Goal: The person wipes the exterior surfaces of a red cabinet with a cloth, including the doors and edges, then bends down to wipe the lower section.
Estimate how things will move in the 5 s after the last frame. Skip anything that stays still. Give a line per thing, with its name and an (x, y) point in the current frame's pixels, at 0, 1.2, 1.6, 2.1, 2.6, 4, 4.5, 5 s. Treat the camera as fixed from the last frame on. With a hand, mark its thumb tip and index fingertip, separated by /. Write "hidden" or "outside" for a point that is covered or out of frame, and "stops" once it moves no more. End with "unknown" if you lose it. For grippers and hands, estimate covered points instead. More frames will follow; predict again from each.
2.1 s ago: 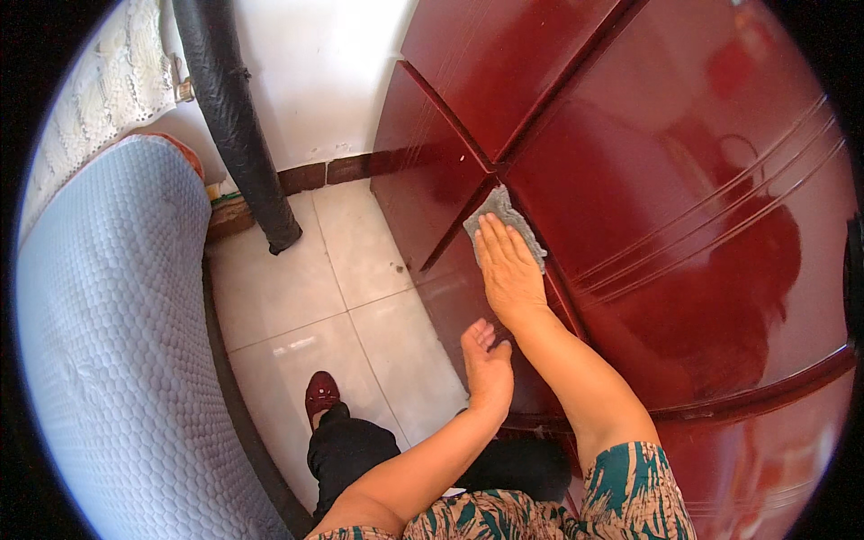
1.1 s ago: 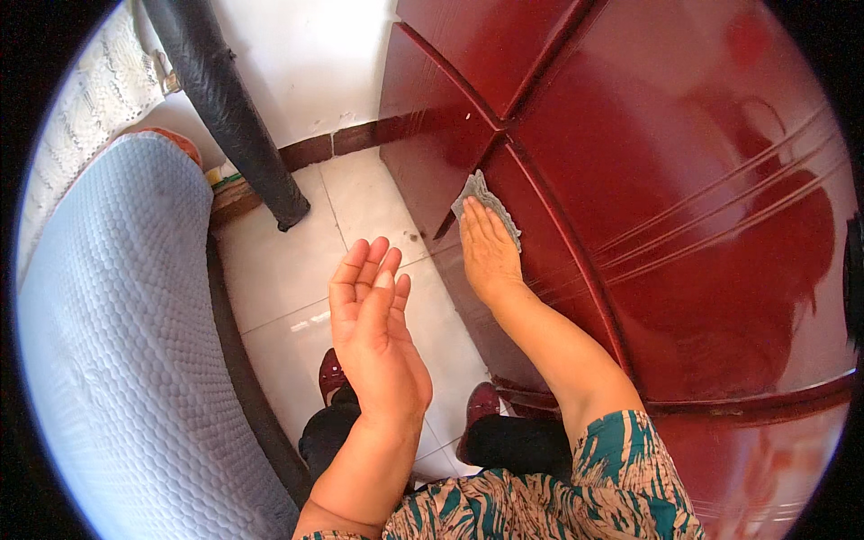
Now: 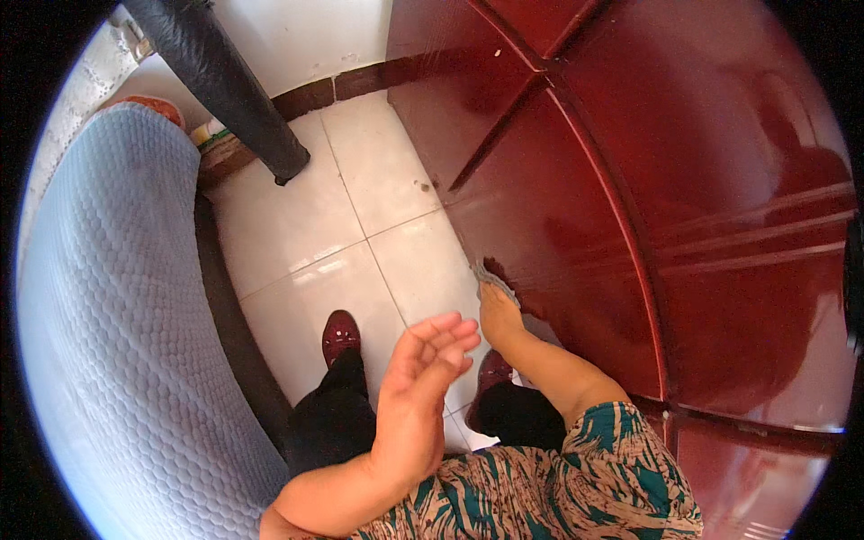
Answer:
gray cleaning cloth: (495, 285) (572, 322) (533, 302) (634, 316) (606, 254) (566, 258) (550, 240) (545, 291)
left hand: (456, 352)/(454, 316) (483, 295)/(482, 262) (502, 297)/(502, 266) (485, 287)/(484, 254) (475, 289)/(473, 254) (464, 274)/(464, 243) (457, 275)/(457, 243) (478, 278)/(479, 247)
right hand: (486, 312)/(485, 291) (557, 359)/(553, 328) (520, 334)/(518, 312) (610, 353)/(614, 311) (585, 296)/(583, 252) (552, 303)/(545, 269) (533, 284)/(527, 251) (533, 328)/(529, 300)

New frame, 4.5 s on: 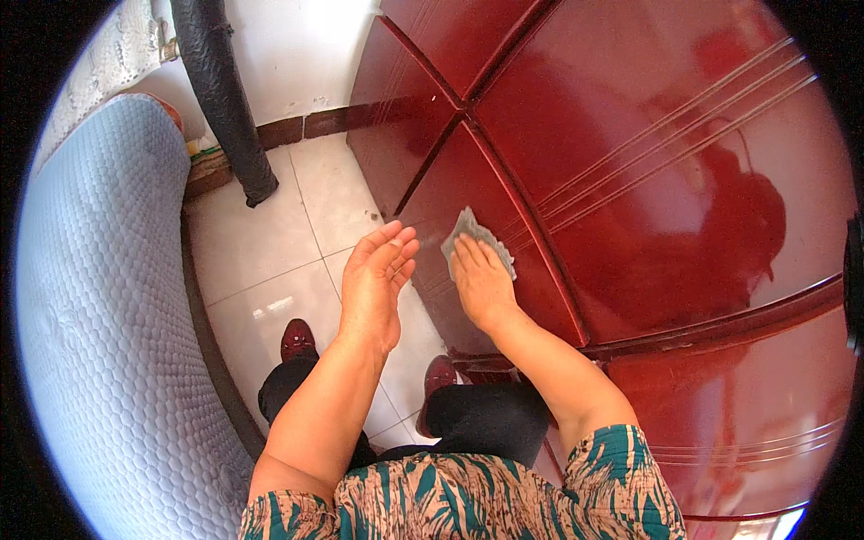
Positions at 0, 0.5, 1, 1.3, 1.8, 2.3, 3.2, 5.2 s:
gray cleaning cloth: (475, 244) (476, 292) (615, 245) (800, 235) (629, 229) (709, 102) (679, 35) (598, 204)
left hand: (397, 241)/(398, 226) (412, 244)/(413, 230) (402, 249)/(403, 235) (401, 259)/(404, 245) (401, 257)/(403, 243) (413, 260)/(413, 247) (421, 269)/(423, 254) (412, 255)/(411, 244)
right hand: (463, 281)/(457, 255) (468, 324)/(463, 302) (597, 282)/(602, 239) (755, 263)/(787, 219) (606, 278)/(608, 231) (657, 150)/(681, 87) (643, 66)/(654, 14) (586, 248)/(580, 195)

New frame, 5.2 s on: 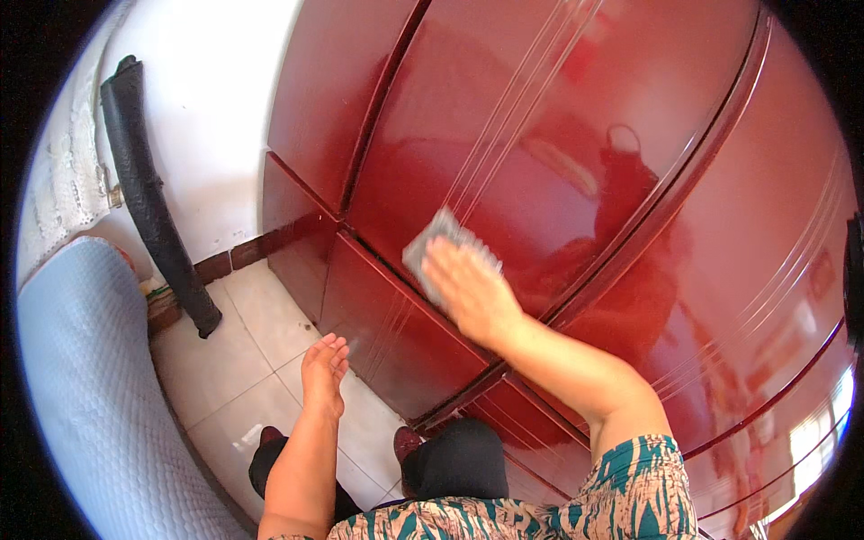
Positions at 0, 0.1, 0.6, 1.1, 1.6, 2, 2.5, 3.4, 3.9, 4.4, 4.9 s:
gray cleaning cloth: (450, 255) (455, 298) (586, 172) (454, 309) (527, 218) (457, 346) (399, 389) (338, 325) (452, 372) (456, 374) (407, 350)
left hand: (332, 343)/(331, 336) (327, 344)/(326, 335) (321, 347)/(321, 337) (315, 346)/(315, 336) (318, 345)/(319, 335) (320, 347)/(320, 338) (380, 377)/(376, 368) (341, 324)/(340, 321) (463, 398)/(462, 372) (470, 396)/(461, 371) (420, 366)/(398, 343)
right hand: (455, 291)/(432, 255) (466, 329)/(441, 298) (555, 219)/(559, 164) (453, 348)/(439, 307) (517, 261)/(509, 212) (460, 378)/(443, 348) (414, 383)/(401, 379) (375, 402)/(370, 396) (363, 506)/(347, 503) (363, 524)/(346, 518) (361, 501)/(342, 494)

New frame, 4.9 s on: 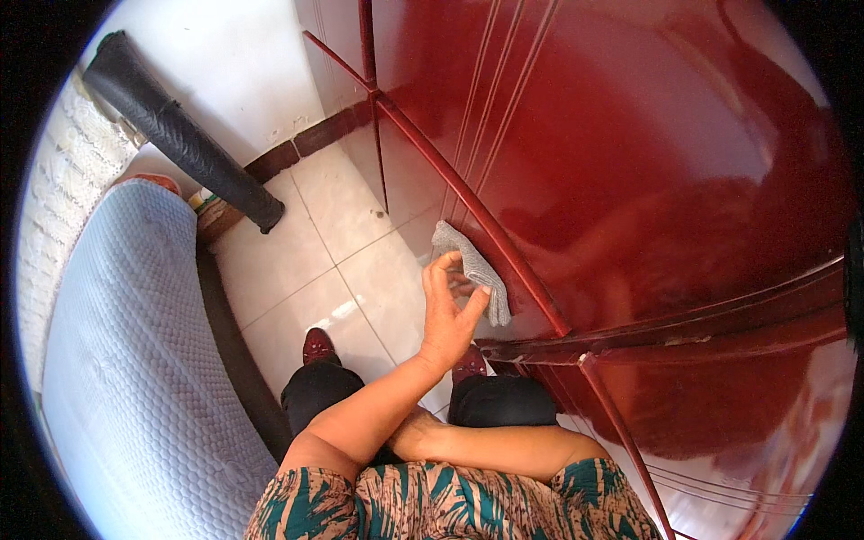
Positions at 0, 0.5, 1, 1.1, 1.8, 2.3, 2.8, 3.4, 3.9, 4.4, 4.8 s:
gray cleaning cloth: (471, 269) (474, 253) (404, 152) (399, 165) (463, 262) (403, 226) (456, 305) (485, 291) (441, 289) (450, 267) (461, 231)
left hand: (485, 294)/(460, 258) (492, 296)/(477, 255) (415, 174)/(394, 146) (411, 184)/(391, 163) (466, 269)/(452, 263) (406, 222)/(402, 219) (460, 300)/(460, 302) (497, 310)/(471, 279) (448, 292)/(443, 281) (451, 276)/(437, 265) (496, 269)/(458, 231)
right hand: (381, 437)/(367, 421) (387, 439)/(370, 426) (393, 435)/(394, 426) (393, 433)/(394, 424) (393, 436)/(379, 417) (404, 426)/(404, 417) (387, 435)/(378, 421) (391, 446)/(375, 434) (395, 439)/(389, 433) (389, 436)/(374, 420) (391, 446)/(375, 426)

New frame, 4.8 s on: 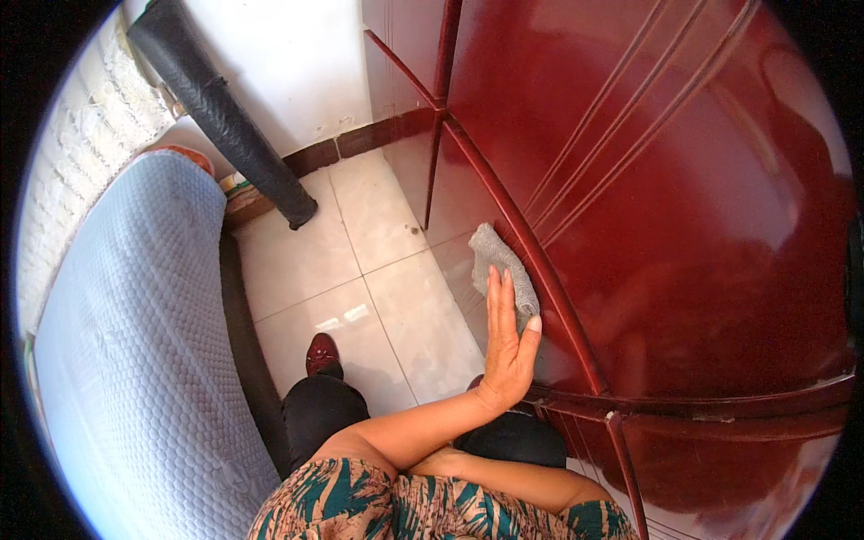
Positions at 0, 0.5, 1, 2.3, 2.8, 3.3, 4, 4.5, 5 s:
gray cleaning cloth: (502, 271) (489, 279) (437, 202) (485, 311) (396, 345) (438, 369) (376, 334) (388, 330) (423, 400)
small wooden folding stool: hidden hidden hidden hidden (392, 467) (392, 467) (422, 488) (425, 499) hidden
left hand: (531, 315)/(499, 271) (523, 312)/(486, 281) (457, 220)/(436, 207) (503, 329)/(487, 315) (369, 348)/(373, 329) (408, 425)/(409, 403) (415, 517)/(414, 513) (429, 537)/(425, 531) (447, 507)/(437, 499)
right hand: (393, 467)/(379, 445) (395, 456)/(380, 437) (398, 456)/(398, 445) (383, 458)/(366, 446) (377, 439)/(369, 395) (434, 377)/(430, 368) (373, 347)/(383, 348) (393, 350)/(393, 347) (446, 404)/(427, 390)

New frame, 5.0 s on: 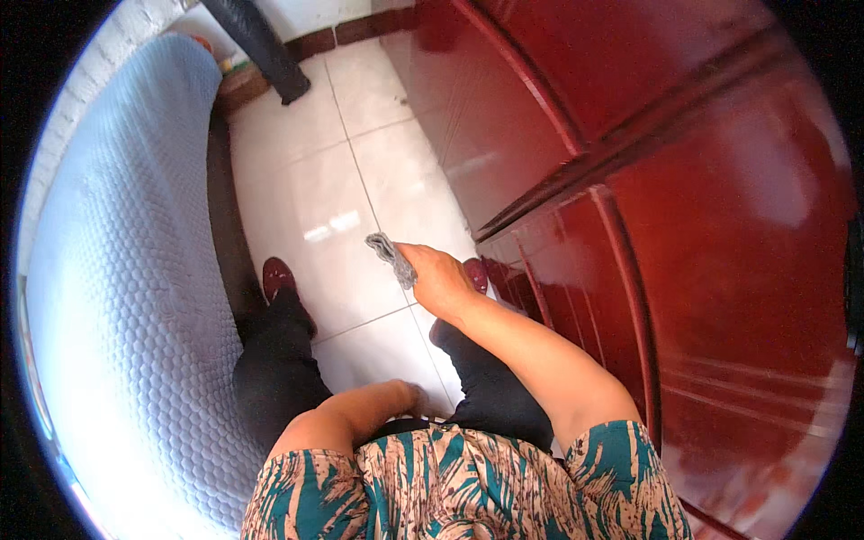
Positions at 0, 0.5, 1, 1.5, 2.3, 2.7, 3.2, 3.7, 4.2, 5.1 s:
gray cleaning cloth: (393, 259) (470, 289) (418, 245) (572, 259) (465, 154) (504, 116) (466, 133) (760, 349) outside hidden
left hand: (421, 419)/(413, 409) (434, 295)/(434, 264) (412, 243)/(421, 236) (586, 305)/(574, 248) (478, 148)/(479, 153) (520, 137)/(488, 110) (481, 138)/(488, 143) (711, 378)/(771, 380) outside unknown
right hand: (420, 268)/(398, 248) (472, 300)/(470, 272) (484, 285)/(478, 266) (427, 374)/(421, 358) (420, 395)/(420, 379) (424, 389)/(424, 384) (421, 389)/(419, 371) (423, 369)/(425, 352) (412, 365)/(415, 347) (416, 360)/(415, 347)

